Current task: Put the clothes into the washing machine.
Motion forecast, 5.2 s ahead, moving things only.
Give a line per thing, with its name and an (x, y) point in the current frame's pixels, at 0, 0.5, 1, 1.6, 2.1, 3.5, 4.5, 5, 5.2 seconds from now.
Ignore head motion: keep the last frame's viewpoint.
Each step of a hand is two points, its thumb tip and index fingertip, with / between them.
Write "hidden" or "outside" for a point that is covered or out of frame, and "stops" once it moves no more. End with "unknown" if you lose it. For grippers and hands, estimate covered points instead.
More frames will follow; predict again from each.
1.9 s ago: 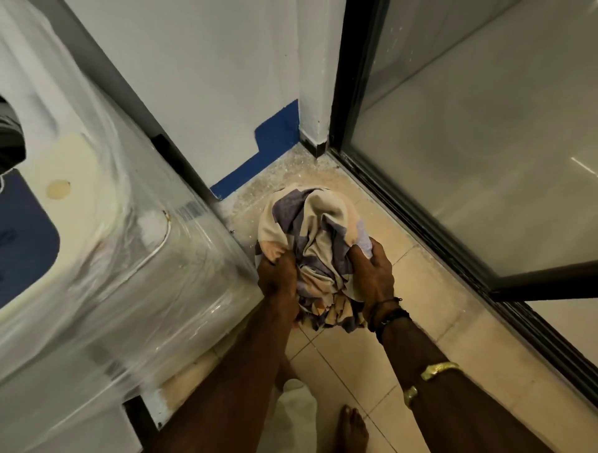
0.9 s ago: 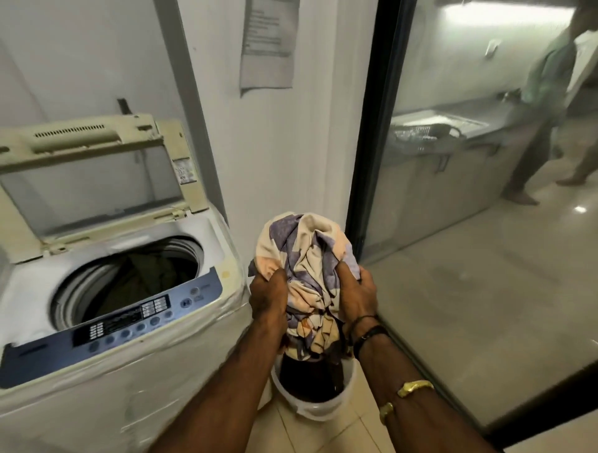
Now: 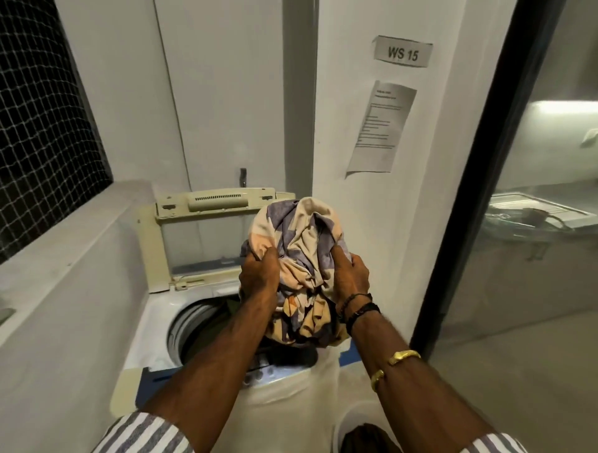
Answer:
peach and purple patterned cloth: (301, 268) (249, 275) (233, 305) (229, 321) (232, 332) stops
left hand: (269, 245)/(266, 254) (219, 263)/(216, 268) (205, 302)/(206, 311) (202, 302)/(199, 310) (224, 317)/(222, 320) (325, 317)/(329, 317) (393, 363)/(395, 366) (395, 390)/(398, 394) (394, 393)/(396, 396)
right hand: (337, 244)/(336, 256) (278, 248)/(276, 261) (258, 268)/(258, 270) (240, 288)/(237, 288) (236, 318)/(231, 316) (334, 316)/(332, 310) (403, 361)/(400, 354) (413, 388)/(408, 382) (413, 394)/(410, 391)

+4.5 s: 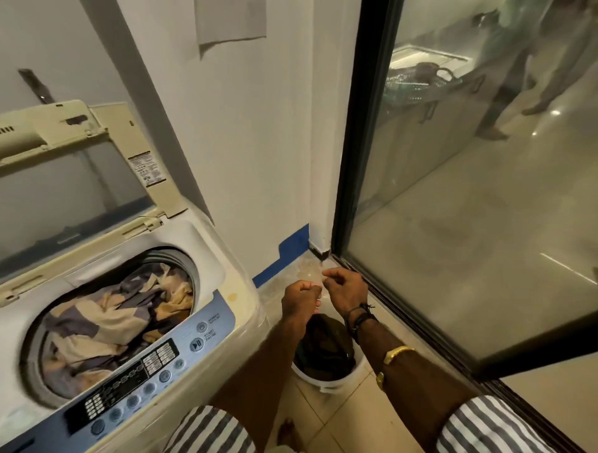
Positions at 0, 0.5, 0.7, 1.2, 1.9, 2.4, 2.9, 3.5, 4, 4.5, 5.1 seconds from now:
dark brown garment: (324, 348) (324, 348) (324, 348) (324, 348) (321, 343) (321, 349) (324, 343) (325, 336) (329, 341) (339, 335) (339, 283)
left hand: (316, 285)/(319, 288) (324, 303)/(327, 307) (323, 304)/(326, 306) (326, 315)/(320, 317) (319, 337)/(295, 339) (315, 340)/(302, 345) (317, 339)/(302, 340) (319, 331)/(299, 330) (318, 340)/(298, 335) (330, 332)/(299, 320) (324, 275)/(289, 260)
right hand: (325, 280)/(322, 274) (340, 296)/(334, 292) (341, 298)/(338, 296) (339, 317)/(339, 313) (323, 338)/(344, 326) (325, 341)/(343, 331) (330, 336)/(344, 327) (334, 332)/(352, 321) (340, 339)/(362, 325) (356, 334)/(385, 315) (361, 275)/(395, 248)

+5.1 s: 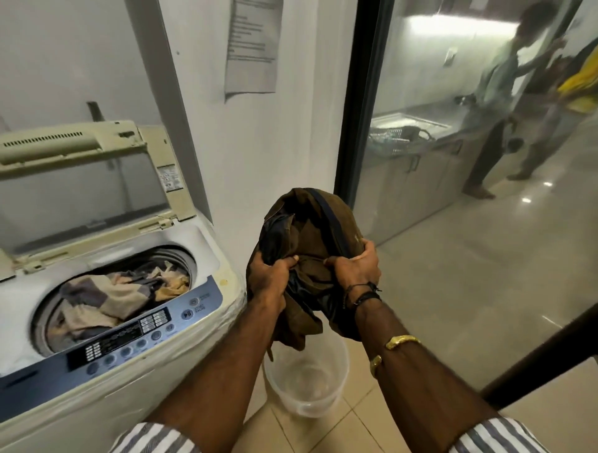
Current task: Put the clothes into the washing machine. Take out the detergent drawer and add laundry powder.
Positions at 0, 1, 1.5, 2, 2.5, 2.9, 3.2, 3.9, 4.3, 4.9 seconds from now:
dark brown garment: (308, 262) (141, 198) (94, 255) (103, 270) (111, 275) (123, 292) (130, 301) (144, 317) (142, 318) (122, 302)
left hand: (298, 255)/(273, 246) (127, 187)/(103, 184) (83, 254)/(66, 251) (79, 259)/(66, 264) (122, 284)/(100, 265) (125, 300)/(112, 278) (133, 303)/(117, 285) (142, 309)/(134, 299) (142, 323)/(129, 303) (113, 286)/(113, 282)
right hand: (326, 257)/(356, 241) (162, 182)/(203, 163) (107, 243)/(148, 221) (112, 250)/(146, 239) (114, 271)/(136, 242) (124, 286)/(143, 261) (127, 291)/(145, 267) (141, 312)/(152, 289) (135, 319)/(149, 299) (126, 289)/(131, 277)

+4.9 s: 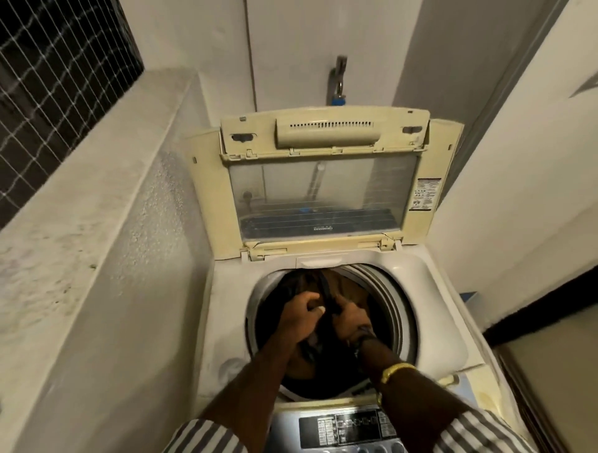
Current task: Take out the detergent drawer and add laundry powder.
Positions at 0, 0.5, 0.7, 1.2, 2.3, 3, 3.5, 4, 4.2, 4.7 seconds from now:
left hand: (323, 309)/(318, 298) (315, 286)/(317, 280) (312, 282)/(312, 280) (316, 272)/(314, 268) (311, 274)/(318, 271) (314, 289)/(317, 288) (321, 291)/(320, 292) (323, 309)/(322, 309) (317, 312)/(316, 315) (319, 316)/(295, 302)
right hand: (332, 315)/(333, 296) (330, 292)/(332, 281) (324, 282)/(327, 276) (326, 271)/(327, 266) (327, 275)/(325, 271) (330, 291)/(328, 285) (333, 299)/(335, 294) (329, 311)/(328, 308) (322, 314)/(322, 308) (324, 319)/(322, 286)

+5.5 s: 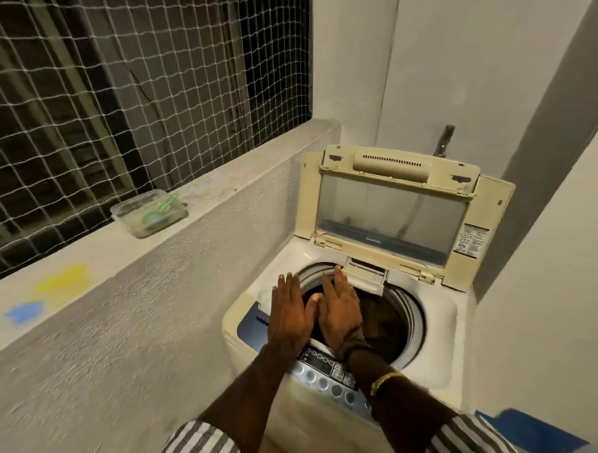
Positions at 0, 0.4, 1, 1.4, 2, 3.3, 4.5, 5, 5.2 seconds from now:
clear plastic laundry powder container: (149, 213) (149, 213) (149, 213) (146, 210) (152, 209) (275, 240) (336, 262) (340, 269) (341, 270)
green plastic scoop: (159, 211) (159, 211) (159, 211) (163, 209) (167, 209) (285, 244) (341, 270) (353, 277) (358, 271)
left hand: (316, 295)/(296, 275) (267, 273)/(250, 263) (154, 223)/(141, 209) (133, 218)/(105, 207) (140, 219)/(115, 205) (255, 252)/(240, 234) (318, 268)/(317, 261) (323, 273)/(321, 265) (324, 269)/(324, 260)
right hand: (321, 294)/(326, 272) (275, 272)/(282, 256) (190, 208)/(208, 202) (167, 207)/(188, 200) (173, 207)/(185, 202) (299, 238)/(304, 236) (352, 260)/(358, 265) (362, 270)/(366, 272) (371, 268)/(370, 264)

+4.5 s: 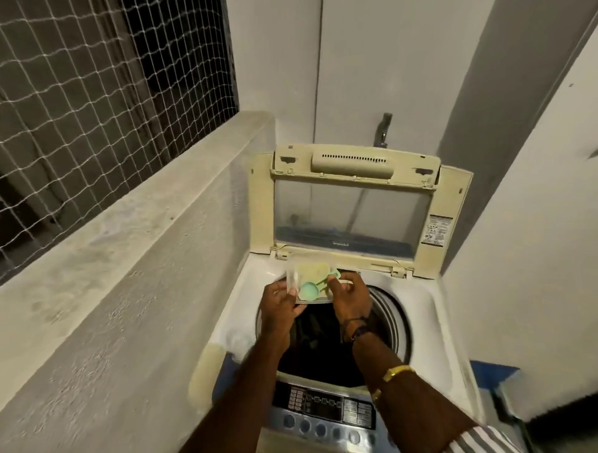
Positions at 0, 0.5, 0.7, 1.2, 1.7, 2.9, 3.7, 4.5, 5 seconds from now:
clear plastic laundry powder container: (311, 280) (313, 283) (313, 284) (318, 285) (310, 279) (294, 273) (302, 276) (306, 276) (307, 271)
green plastic scoop: (317, 287) (327, 289) (332, 280) (337, 288) (325, 292) (339, 273) (319, 271) (317, 291) (323, 279)
left hand: (294, 293)/(289, 284) (298, 294)/(292, 285) (298, 291)/(294, 279) (296, 281)/(298, 277) (290, 278)/(291, 273) (277, 282)/(280, 280) (280, 274)/(287, 274) (287, 267)/(292, 274) (286, 272)/(291, 272)
right hand: (330, 276)/(337, 279) (341, 283)/(346, 284) (351, 279)/(348, 274) (355, 283)/(347, 285) (345, 295)/(336, 287) (353, 280)/(347, 274) (339, 274)/(331, 267) (336, 294)/(324, 289) (338, 288)/(334, 281)

